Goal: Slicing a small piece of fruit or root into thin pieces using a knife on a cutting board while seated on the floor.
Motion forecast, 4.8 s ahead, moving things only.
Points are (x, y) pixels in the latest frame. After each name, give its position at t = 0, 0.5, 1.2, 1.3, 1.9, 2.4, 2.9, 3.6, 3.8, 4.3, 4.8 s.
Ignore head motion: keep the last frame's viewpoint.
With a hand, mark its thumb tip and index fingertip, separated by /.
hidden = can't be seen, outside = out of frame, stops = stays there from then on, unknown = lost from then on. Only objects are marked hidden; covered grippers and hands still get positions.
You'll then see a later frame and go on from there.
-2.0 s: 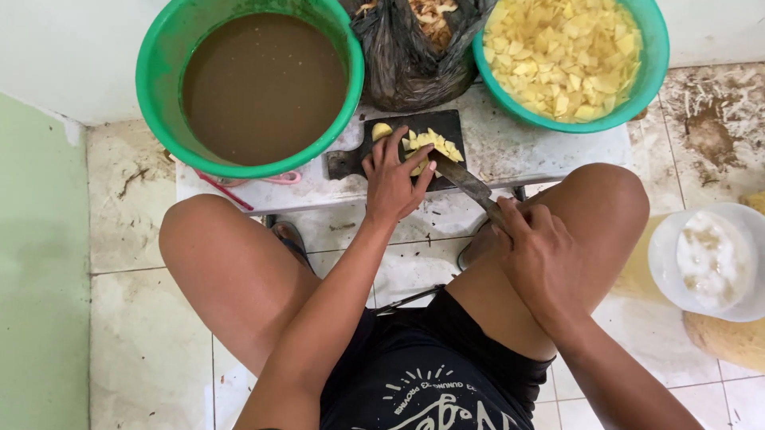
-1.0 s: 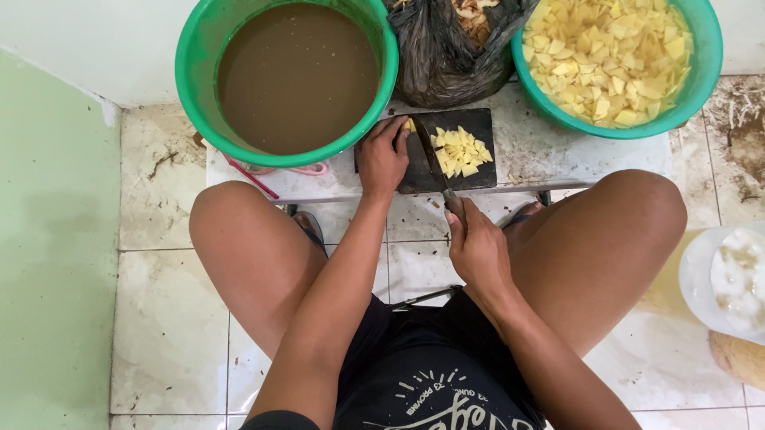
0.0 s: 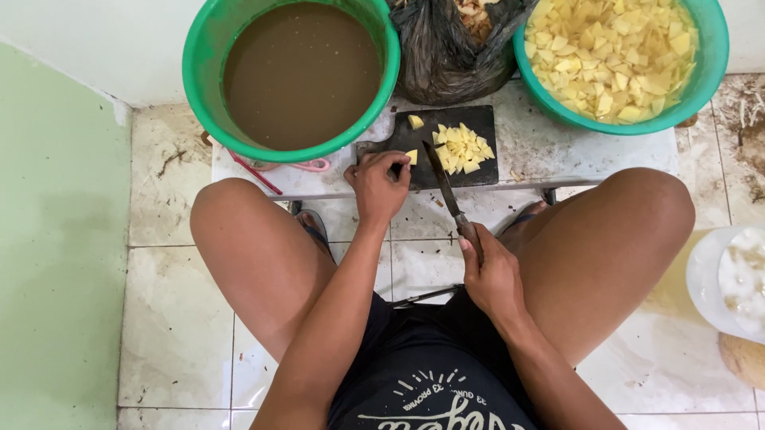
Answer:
knife with wooden handle: (453, 208) (447, 215) (448, 209) (447, 210) (441, 216) (435, 208) (447, 222) (498, 208) (504, 209) (478, 208) (454, 216)
left hand: (407, 163)/(409, 156) (410, 159)/(413, 152) (416, 156)/(418, 151) (415, 157)/(418, 152) (415, 159)/(419, 154) (415, 159)/(418, 156) (416, 160)/(418, 156) (468, 159)/(463, 149) (461, 161)/(457, 147) (416, 166)/(417, 148) (411, 169)/(411, 163)
right hand: (464, 238)/(472, 220) (452, 245)/(462, 227) (452, 242)/(463, 228) (451, 243)/(463, 229) (443, 251)/(457, 232) (437, 242)/(451, 223) (449, 251)/(462, 232) (504, 251)/(524, 225) (514, 255)/(536, 229) (485, 250)/(497, 232) (465, 258)/(472, 245)

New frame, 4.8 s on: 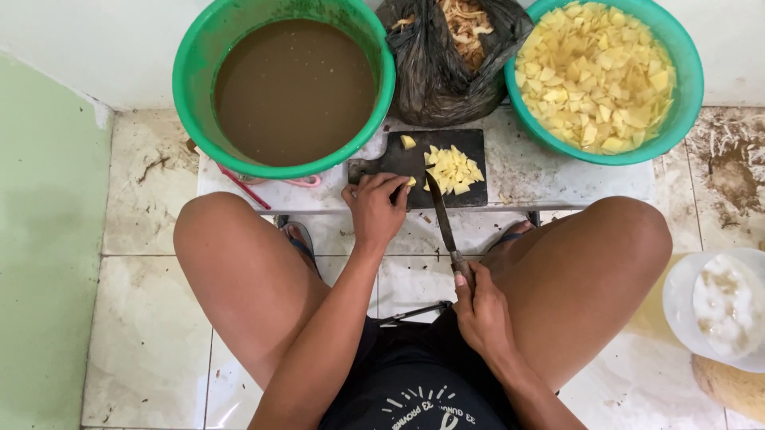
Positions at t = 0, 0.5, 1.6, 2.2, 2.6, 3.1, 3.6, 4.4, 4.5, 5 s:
knife with wooden handle: (449, 239) (438, 240) (433, 232) (431, 232) (445, 228) (447, 232) (435, 232) (432, 226) (430, 223) (445, 250)
right hand: (460, 282)/(467, 268) (447, 278)/(455, 262) (436, 266)/(452, 248) (431, 267)/(448, 249) (450, 263)/(465, 242) (450, 266)/(463, 246) (441, 268)/(450, 250) (433, 256)/(444, 240) (434, 254)/(444, 238) (450, 286)/(463, 270)

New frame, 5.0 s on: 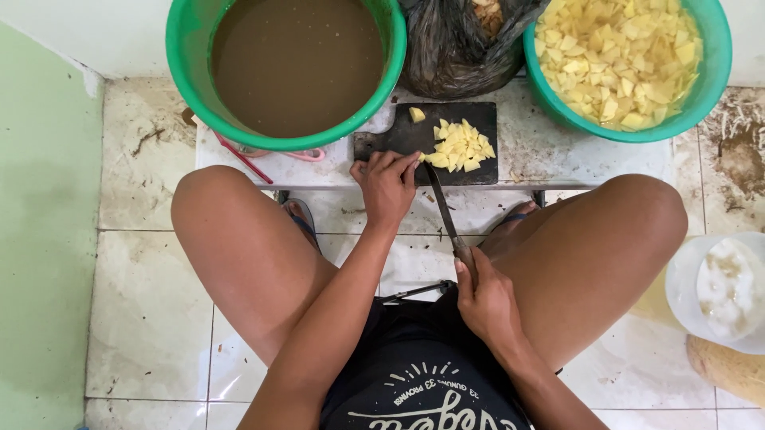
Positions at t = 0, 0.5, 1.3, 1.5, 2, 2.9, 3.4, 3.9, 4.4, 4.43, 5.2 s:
knife with wooden handle: (452, 229) (452, 221) (440, 222) (450, 230) (443, 222) (451, 221) (441, 219) (437, 209) (421, 197) (421, 197) (446, 208)
small yellow root chunk: (420, 156) (421, 159) (418, 157) (419, 158) (419, 159) (419, 158) (416, 157) (416, 158) (405, 150) stops
left hand: (414, 158)/(418, 153) (414, 159)/(417, 154) (414, 158)/(417, 155) (415, 157)/(416, 153) (413, 161)/(417, 156) (413, 158)/(417, 154) (412, 160)/(415, 154) (413, 159)/(415, 153) (401, 149)/(404, 144) stops
right hand: (456, 265)/(470, 250) (457, 257)/(468, 242) (438, 253)/(453, 235) (453, 262)/(465, 244) (447, 259)/(458, 241) (453, 256)/(467, 239) (444, 254)/(453, 235) (440, 242)/(454, 224) (422, 230)/(436, 213) (422, 230)/(436, 213) (450, 243)/(465, 224)

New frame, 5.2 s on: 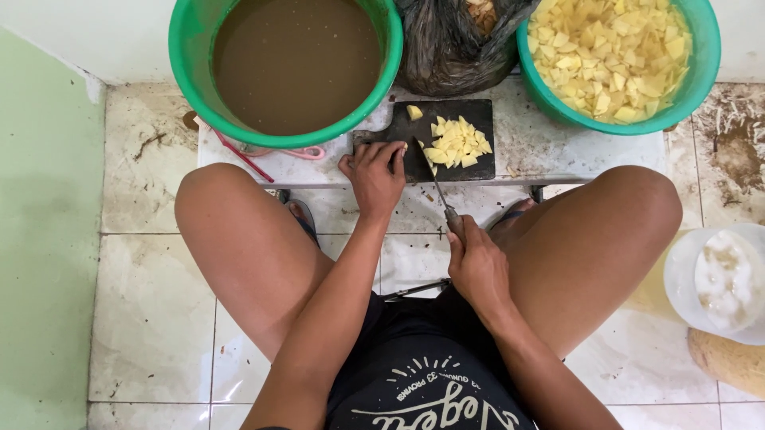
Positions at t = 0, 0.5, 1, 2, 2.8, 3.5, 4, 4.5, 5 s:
knife with wooden handle: (443, 201) (469, 187) (498, 203) (446, 207) (439, 209) (436, 210) (439, 209) (433, 204) (441, 217)
left hand: (402, 146)/(402, 142) (415, 152)/(416, 139) (444, 157)/(448, 142) (409, 151)/(410, 146) stops
right hand: (448, 235)/(463, 216) (477, 230)/(491, 202) (512, 249)/(523, 218) (454, 241)/(465, 222) (444, 245)/(452, 226) (437, 243)/(451, 228) (446, 247)/(452, 231) (436, 239)/(443, 222) (446, 254)/(457, 236)

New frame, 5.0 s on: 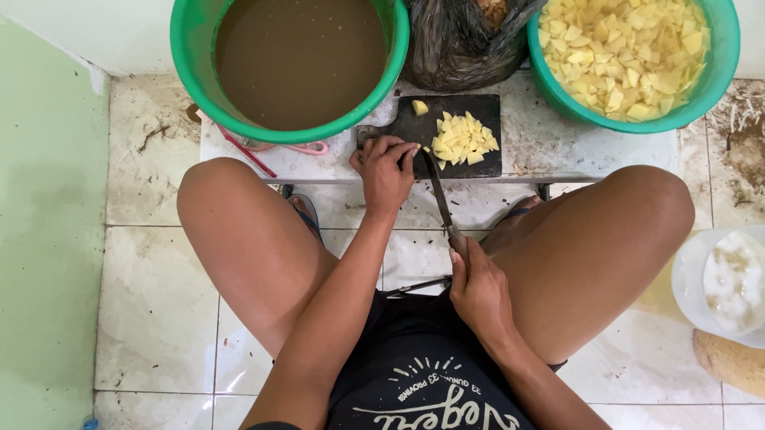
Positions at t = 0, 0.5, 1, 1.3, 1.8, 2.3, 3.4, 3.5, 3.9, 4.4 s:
knife with wooden handle: (447, 217) (444, 211) (436, 205) (444, 221) (447, 208) (481, 190) (538, 202) (535, 200) (508, 193) (446, 195)
yellow root wedge: (420, 107) (420, 107) (420, 107) (420, 107) (420, 107) (420, 107) (420, 107) (422, 113) (421, 131) (408, 139)
left hand: (414, 145)/(415, 146) (411, 146)/(413, 146) (411, 148)/(413, 148) (412, 147)/(412, 148) (399, 147)/(408, 139) (436, 160)/(440, 153) (421, 129)/(423, 97) (412, 134)/(425, 100) (428, 137)/(421, 124) (411, 142)/(405, 130)
right hand: (451, 256)/(463, 238) (448, 250)/(456, 233) (438, 239)/(449, 221) (448, 257)/(463, 237) (450, 246)/(460, 228) (486, 236)/(503, 210) (554, 247)/(572, 218) (553, 249)/(569, 221) (518, 238)/(532, 214) (460, 228)/(465, 210)

